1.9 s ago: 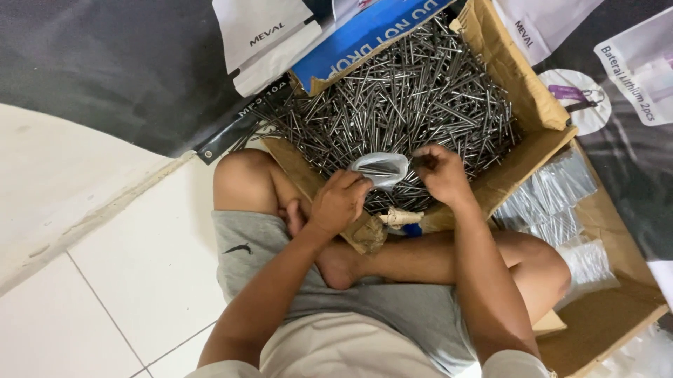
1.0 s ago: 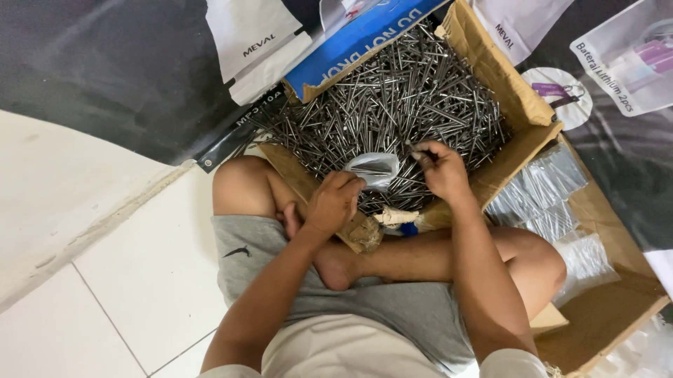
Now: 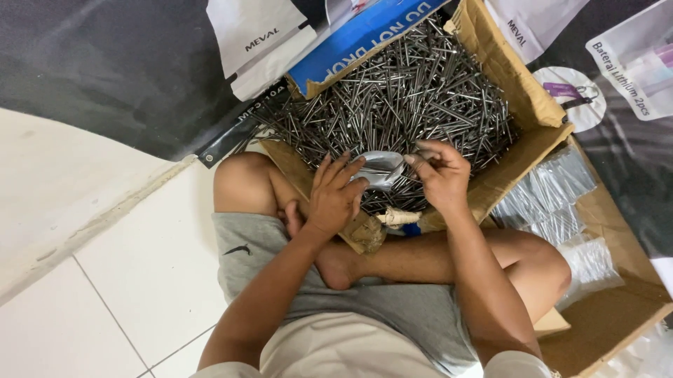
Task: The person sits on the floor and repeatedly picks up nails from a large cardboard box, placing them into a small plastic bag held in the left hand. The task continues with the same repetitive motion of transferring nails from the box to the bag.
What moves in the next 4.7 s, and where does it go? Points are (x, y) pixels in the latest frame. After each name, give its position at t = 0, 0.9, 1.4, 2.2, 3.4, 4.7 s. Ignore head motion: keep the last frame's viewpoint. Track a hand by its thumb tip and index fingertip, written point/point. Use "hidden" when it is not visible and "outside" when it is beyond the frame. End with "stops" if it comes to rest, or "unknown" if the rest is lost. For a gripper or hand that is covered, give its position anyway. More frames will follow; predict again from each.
small bunch of steel nails: (419, 152) (384, 170) (382, 167) hidden hidden hidden
right hand: (411, 157)/(421, 142) (382, 179)/(381, 171) (387, 171)/(388, 163) (398, 171)/(391, 164) (402, 173)/(402, 157) (442, 150)/(449, 142)

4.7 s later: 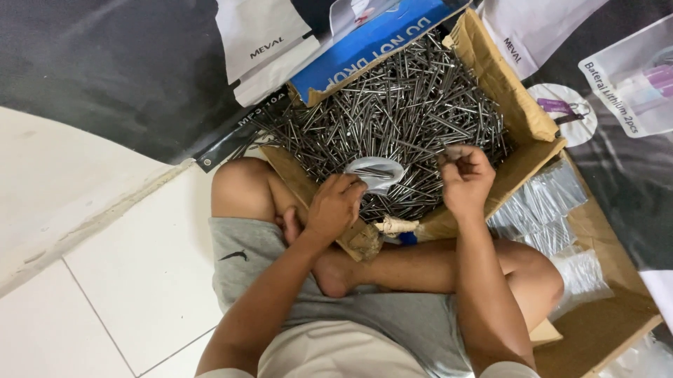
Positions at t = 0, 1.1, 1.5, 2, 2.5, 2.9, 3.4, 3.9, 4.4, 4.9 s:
small bunch of steel nails: (447, 154) (375, 172) (374, 175) hidden hidden hidden hidden hidden hidden hidden
small bunch of steel nails: hidden hidden hidden hidden hidden hidden (437, 152) (437, 164) (380, 174) (374, 175)
right hand: (440, 158)/(447, 150) (384, 184)/(380, 176) (381, 194)/(377, 176) (387, 195)/(384, 192) (413, 175)/(405, 169) (405, 193)/(410, 185) (433, 156)/(436, 139) (425, 165)/(443, 154) (383, 177)/(387, 169) (387, 184)/(384, 172)

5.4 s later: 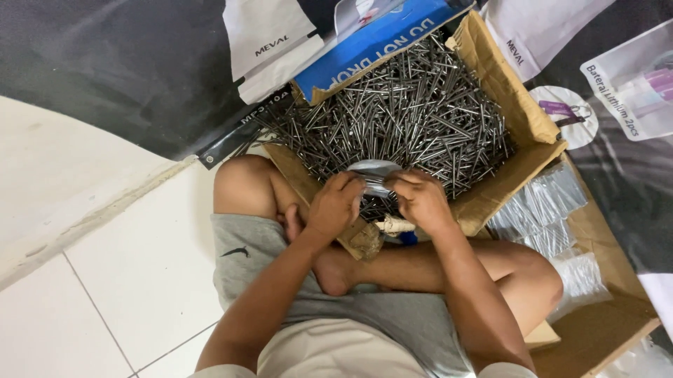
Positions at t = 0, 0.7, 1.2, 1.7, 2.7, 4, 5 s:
small bunch of steel nails: hidden hidden hidden hidden hidden (416, 175) (376, 190)
left hand: (360, 191)/(364, 186) (370, 203)/(374, 195) (367, 205)/(365, 202) (360, 193)/(367, 192) (362, 194)/(369, 192) (353, 199)/(359, 193) (354, 201)/(360, 197)
right hand: (397, 188)/(386, 190) (396, 197)/(390, 204) (396, 193)/(402, 173) (395, 184)/(394, 175) (425, 173)/(413, 163) (411, 174)/(419, 166) (378, 199)/(379, 191)

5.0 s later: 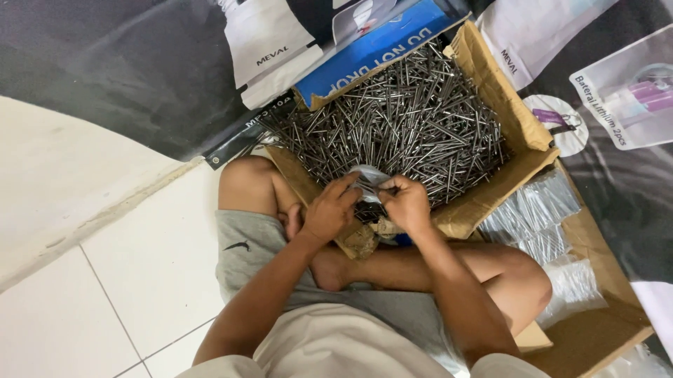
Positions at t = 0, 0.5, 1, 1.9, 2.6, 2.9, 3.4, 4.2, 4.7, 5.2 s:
small bunch of steel nails: hidden hidden hidden hidden hidden (417, 159) (412, 176) (375, 182) hidden hidden
right hand: (377, 196)/(377, 188) (389, 194)/(389, 184) (388, 178)/(391, 165) (399, 183)/(401, 161) (395, 171)/(397, 158) (410, 163)/(411, 155) (427, 178)/(428, 164) (384, 190)/(384, 182) (391, 186)/(393, 174) (394, 189)/(395, 177)

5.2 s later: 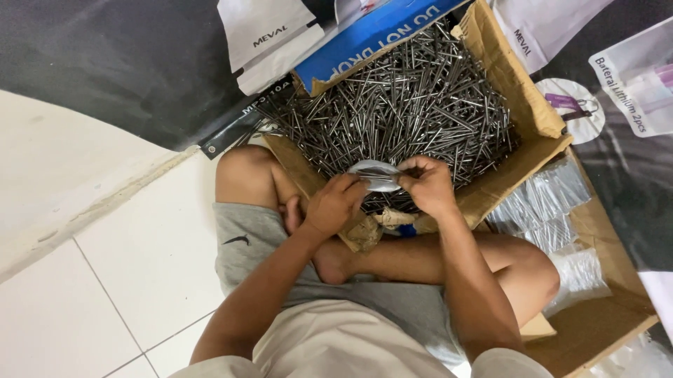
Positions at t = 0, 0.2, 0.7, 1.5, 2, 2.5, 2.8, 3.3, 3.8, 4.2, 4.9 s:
small bunch of steel nails: hidden hidden hidden hidden (414, 153) (412, 157) (385, 173) (375, 173) hidden hidden hidden
left hand: (364, 191)/(366, 187) (363, 193)/(366, 190) (362, 195)/(369, 189) (364, 192)/(370, 188) (362, 193)/(369, 189) (362, 192)/(367, 187) (362, 190)/(365, 188) (358, 195)/(366, 203) (365, 195)/(368, 190) stops
right hand: (396, 182)/(396, 169) (409, 173)/(406, 156) (407, 191)/(400, 175) (412, 180)/(412, 180) (415, 164)/(416, 155) (411, 164)/(412, 153) (401, 183)/(398, 174) (385, 186)/(382, 174) (390, 179)/(394, 157) (396, 162)/(400, 154) (406, 182)/(403, 161)

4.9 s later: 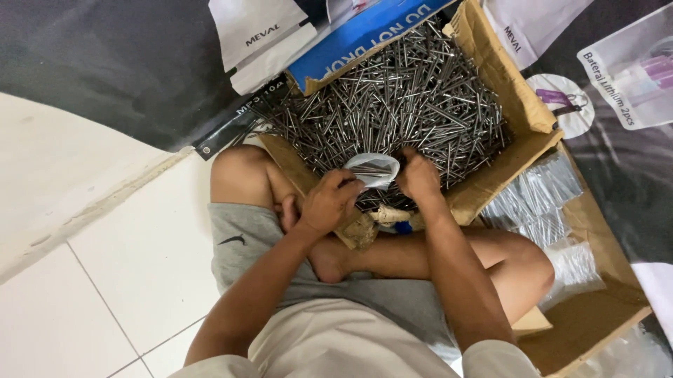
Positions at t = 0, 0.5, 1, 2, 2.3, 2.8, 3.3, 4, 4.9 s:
left hand: (356, 193)/(362, 186) (356, 192)/(363, 185) (358, 191)/(363, 186) (359, 192)/(363, 189) (359, 188)/(364, 186) (360, 191)/(359, 187) (358, 191)/(356, 187) (354, 177)/(348, 171) (351, 165)/(350, 151)
right hand: (401, 180)/(398, 160) (406, 152)/(403, 145) (397, 157)/(400, 149) (371, 188)/(375, 191) (383, 179)/(387, 163) (391, 175)/(388, 164) (392, 171)/(388, 161) (392, 172)/(390, 165) (395, 171)/(397, 155)

